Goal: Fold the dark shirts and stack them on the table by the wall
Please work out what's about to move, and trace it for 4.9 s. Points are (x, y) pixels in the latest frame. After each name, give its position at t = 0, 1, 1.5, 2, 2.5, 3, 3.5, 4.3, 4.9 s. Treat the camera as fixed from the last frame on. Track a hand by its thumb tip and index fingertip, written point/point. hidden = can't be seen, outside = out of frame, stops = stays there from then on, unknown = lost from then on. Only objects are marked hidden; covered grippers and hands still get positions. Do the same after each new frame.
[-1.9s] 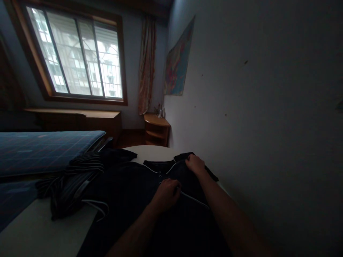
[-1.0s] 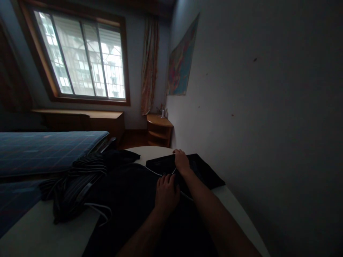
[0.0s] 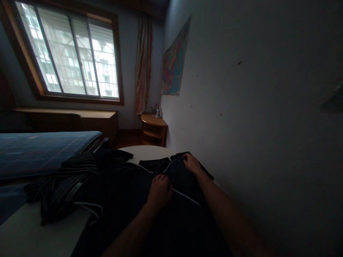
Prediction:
navy polo shirt with white trim: (147, 209) (148, 214) (148, 214) (148, 214) (149, 214) (146, 215) (144, 215) (143, 215) (143, 212)
left hand: (171, 186)/(170, 186) (162, 181)/(164, 171) (173, 194)/(175, 182) (175, 195)/(179, 185) (175, 192)/(181, 185) (172, 185)/(179, 177) (178, 193)/(180, 189) (169, 185)/(170, 184) (167, 188)/(169, 187)
right hand: (185, 161)/(183, 157) (179, 188)/(177, 176) (195, 186)/(191, 184) (199, 184)/(199, 188) (196, 189)/(194, 184) (183, 206)/(174, 194) (188, 222)/(186, 213) (183, 228)/(181, 226) (183, 165)/(178, 163)

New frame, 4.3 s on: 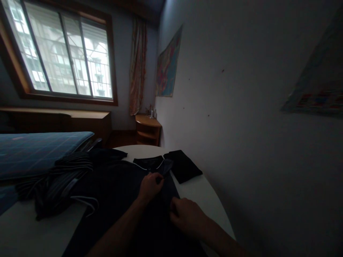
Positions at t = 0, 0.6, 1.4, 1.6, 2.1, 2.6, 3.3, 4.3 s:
left hand: (162, 180)/(163, 179) (160, 182)/(162, 181) (158, 182)/(161, 179) (157, 180)/(161, 178) (158, 179)/(161, 177) (158, 181)/(161, 177) (150, 174)/(155, 170) (143, 184)/(146, 178)
right hand: (174, 215)/(172, 214) (175, 161)/(171, 160) (160, 157)/(159, 156) (161, 155)/(160, 153) (164, 154)/(161, 153) (168, 155)/(163, 155) (158, 182)/(156, 174) (158, 186)/(159, 177)

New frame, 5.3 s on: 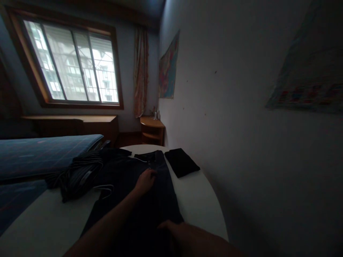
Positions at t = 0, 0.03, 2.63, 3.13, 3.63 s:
navy polo shirt with white trim: (140, 203) (140, 203) (142, 194) stops
right hand: outside/(158, 230) outside/(157, 232) (162, 155)/(162, 153) (163, 150)/(162, 151) (157, 152)/(159, 151)

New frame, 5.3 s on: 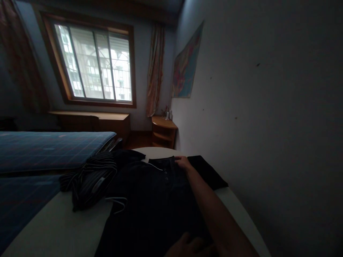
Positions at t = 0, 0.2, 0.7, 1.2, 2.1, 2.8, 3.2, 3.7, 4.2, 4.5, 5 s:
navy polo shirt with white trim: (157, 206) (158, 206) (161, 206) (173, 206) (166, 204) (167, 207) (171, 208) stops
left hand: outside/(217, 256) outside outside outside (131, 189)/(137, 176) (132, 183)/(136, 176) (143, 189)/(151, 186) (137, 193)/(143, 180) (135, 192)/(142, 186) (135, 190)/(142, 185) (132, 192)/(140, 185)
right hand: (173, 162)/(172, 159) (172, 162)/(171, 159) (177, 158)/(175, 157) (185, 160)/(184, 158) (160, 160)/(159, 159) (150, 173)/(150, 168) (151, 161)/(154, 163) (155, 160)/(153, 162) (152, 162)/(147, 158) (152, 168)/(151, 160) (161, 178)/(161, 173)

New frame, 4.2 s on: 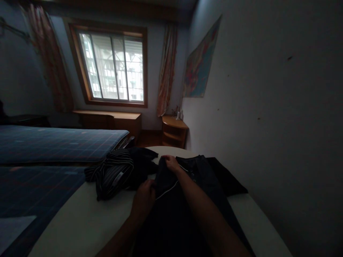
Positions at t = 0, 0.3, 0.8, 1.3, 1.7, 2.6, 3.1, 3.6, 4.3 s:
navy polo shirt with white trim: (185, 208) (185, 209) (185, 211) (186, 211) (185, 211) (190, 210) (193, 211) (196, 211) (196, 212)
left hand: (150, 189)/(157, 184) (150, 187)/(156, 183) (147, 189)/(154, 183) (154, 185)/(155, 184) (151, 189)/(154, 183) (159, 190)/(163, 186) (163, 195)/(166, 190) (174, 212)/(185, 212) (181, 225)/(188, 214)
right hand: (165, 161)/(160, 157) (165, 167)/(164, 159) (174, 178)/(174, 172) (157, 184)/(160, 173) (155, 186)/(159, 171) (161, 171)/(163, 165) (165, 167)/(167, 164) (175, 171)/(175, 161) (175, 173)/(176, 166)

